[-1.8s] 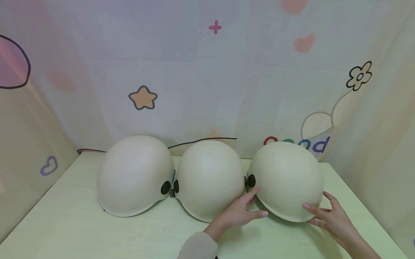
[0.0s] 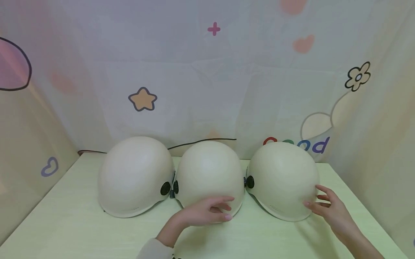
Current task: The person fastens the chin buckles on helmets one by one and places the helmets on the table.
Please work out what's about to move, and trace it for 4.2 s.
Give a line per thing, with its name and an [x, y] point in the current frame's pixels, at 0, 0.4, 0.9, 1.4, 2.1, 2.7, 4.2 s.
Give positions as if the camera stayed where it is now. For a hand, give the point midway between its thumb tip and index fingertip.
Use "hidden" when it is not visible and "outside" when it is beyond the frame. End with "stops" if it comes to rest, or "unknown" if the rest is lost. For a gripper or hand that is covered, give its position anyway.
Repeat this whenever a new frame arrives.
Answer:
cream helmet: [210, 181] [210, 181] [210, 181] [210, 181] [210, 181] [211, 180] [217, 172]
left hand: [233, 203] [215, 203] [188, 190] [186, 193] [186, 192] [186, 191] [196, 176]
right hand: [305, 190] [297, 187] [273, 187] [249, 199] [243, 191] [242, 188] [244, 167]

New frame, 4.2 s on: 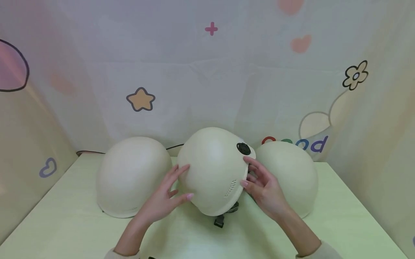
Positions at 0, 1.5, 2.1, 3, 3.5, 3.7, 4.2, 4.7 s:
cream helmet: [215, 171] [209, 175] [205, 177] [203, 178] [210, 176] stops
left hand: [194, 176] [194, 171] [186, 168] [182, 167] [183, 169] [182, 170] [179, 172] [181, 173]
right hand: [242, 167] [226, 189] [241, 197] [242, 199] [245, 208] [248, 212] [259, 201] [260, 172]

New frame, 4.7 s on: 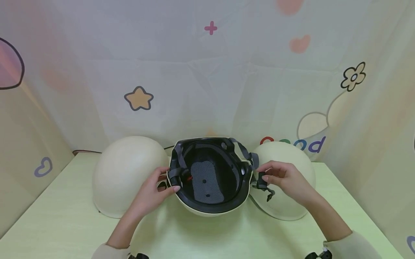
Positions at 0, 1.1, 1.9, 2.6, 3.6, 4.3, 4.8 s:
left hand: [180, 173] [185, 173] [189, 173] [187, 173] stops
right hand: [259, 172] [242, 180] [240, 187] [251, 187] [254, 212] [265, 206] [268, 181]

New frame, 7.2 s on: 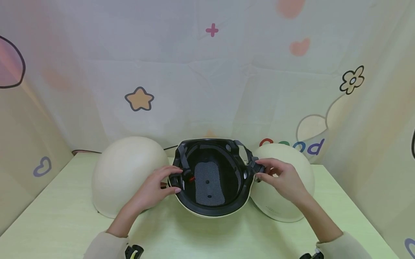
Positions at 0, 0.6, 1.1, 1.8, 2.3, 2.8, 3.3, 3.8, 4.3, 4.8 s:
left hand: [185, 177] [185, 177] [184, 178] [185, 179] [189, 175] [192, 174] [193, 176] [196, 182] [197, 176] [200, 180]
right hand: [255, 167] [255, 166] [253, 168] [237, 183] [240, 188] stops

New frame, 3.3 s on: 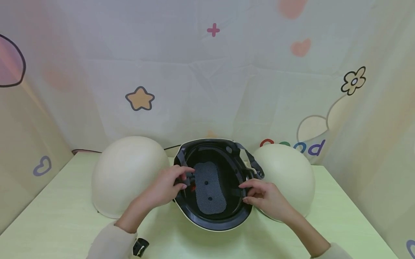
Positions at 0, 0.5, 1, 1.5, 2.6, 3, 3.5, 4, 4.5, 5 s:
left hand: [193, 176] [196, 183] [197, 177] [200, 180] [194, 175] [194, 176] [192, 175] [192, 176] [193, 176] [190, 171]
right hand: [241, 190] [242, 190] [242, 191] [243, 191] [240, 193] [241, 193] [241, 192] [232, 192] [231, 192] [232, 184]

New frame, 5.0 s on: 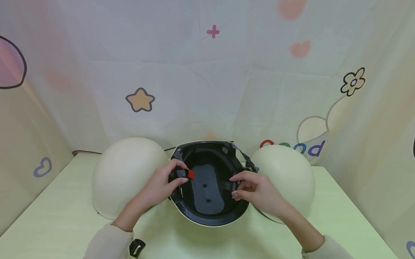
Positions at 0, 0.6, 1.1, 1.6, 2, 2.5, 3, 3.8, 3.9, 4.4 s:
left hand: [190, 172] [192, 176] [197, 179] [199, 179] [201, 182] [200, 180] [200, 180] [200, 179] [200, 180] [201, 183]
right hand: [232, 185] [233, 173] [220, 180] [216, 183] [216, 182] [217, 182] [217, 182] [218, 180] [218, 182] [217, 188]

